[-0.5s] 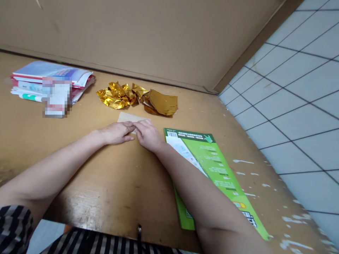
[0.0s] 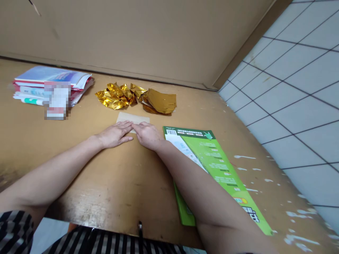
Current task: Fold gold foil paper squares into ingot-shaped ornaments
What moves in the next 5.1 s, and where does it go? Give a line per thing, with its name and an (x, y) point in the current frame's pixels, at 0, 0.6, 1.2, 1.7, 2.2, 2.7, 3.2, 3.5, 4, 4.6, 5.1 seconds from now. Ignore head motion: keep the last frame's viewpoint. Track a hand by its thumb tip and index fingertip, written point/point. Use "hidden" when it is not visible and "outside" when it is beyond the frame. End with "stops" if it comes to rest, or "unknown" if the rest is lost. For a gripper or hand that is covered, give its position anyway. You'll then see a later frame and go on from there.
left hand: (133, 139)/(134, 127) (125, 131)/(125, 123) (124, 130)/(126, 124) (124, 129)/(126, 123) (122, 127)/(124, 126) (123, 123)/(121, 126) (133, 138)/(136, 127) (134, 140)/(135, 127) (129, 135)/(130, 126) stops
right hand: (136, 132)/(131, 127) (142, 130)/(141, 131) (144, 126)/(143, 127) (147, 127)/(146, 127) (149, 128)/(147, 127) (148, 127)/(147, 127) (149, 127)/(147, 127) (149, 127)/(147, 127) (145, 126)/(139, 126) (139, 132)/(132, 131) (145, 131)/(142, 133)

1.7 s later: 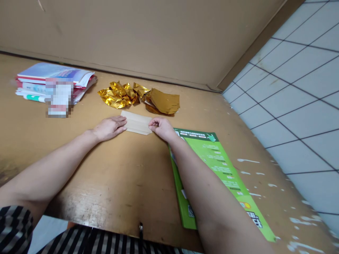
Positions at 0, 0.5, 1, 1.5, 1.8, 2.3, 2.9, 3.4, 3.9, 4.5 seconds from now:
left hand: (126, 128)/(127, 123) (124, 126)/(126, 125) (125, 123)/(123, 125) (135, 138)/(138, 126) (135, 140)/(137, 127) (131, 134)/(132, 125) (130, 134)/(131, 125) (130, 133)/(131, 125) (130, 133)/(132, 125) (140, 142)/(142, 131)
right hand: (149, 127)/(148, 127) (151, 128)/(149, 127) (151, 128)/(149, 127) (151, 127)/(149, 127) (151, 127)/(149, 127) (147, 126)/(141, 126) (141, 132)/(133, 131) (147, 131)/(144, 133) (149, 123)/(147, 123) (146, 126)/(147, 126)

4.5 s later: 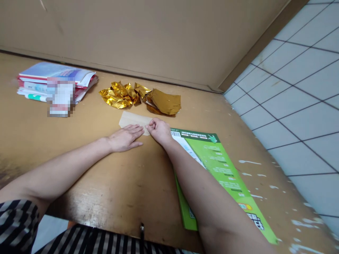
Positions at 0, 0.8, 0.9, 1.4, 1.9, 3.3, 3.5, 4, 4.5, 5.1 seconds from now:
left hand: (141, 143)/(143, 131) (128, 127)/(129, 127) (127, 126)/(127, 127) (125, 122)/(123, 124) (124, 122)/(128, 113) (124, 121)/(126, 116) (124, 121)/(126, 120) (123, 122)/(126, 121) (138, 136)/(141, 126) (139, 136)/(140, 124)
right hand: (147, 126)/(148, 127) (150, 127)/(149, 127) (150, 127)/(149, 127) (150, 127)/(148, 126) (150, 126)/(146, 114) (150, 127)/(144, 121) (150, 127)/(142, 124) (149, 130)/(141, 126) (142, 130)/(141, 127) (135, 131)/(132, 122)

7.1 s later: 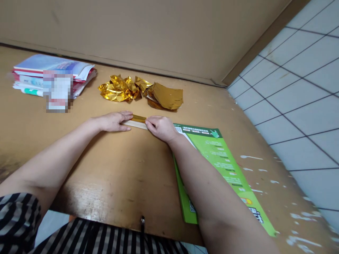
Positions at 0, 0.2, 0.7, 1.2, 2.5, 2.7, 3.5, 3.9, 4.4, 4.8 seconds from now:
left hand: (129, 129)/(133, 117) (126, 127)/(131, 117) (131, 132)/(130, 117) (137, 135)/(135, 118) (135, 133)/(133, 117) (135, 133)/(132, 117) (133, 131)/(130, 114) (132, 131)/(129, 113) stops
right hand: (146, 121)/(143, 125) (146, 121)/(143, 125) (145, 122)/(144, 125) (134, 123)/(135, 120) (131, 125)/(140, 115) (131, 126)/(140, 116) stops

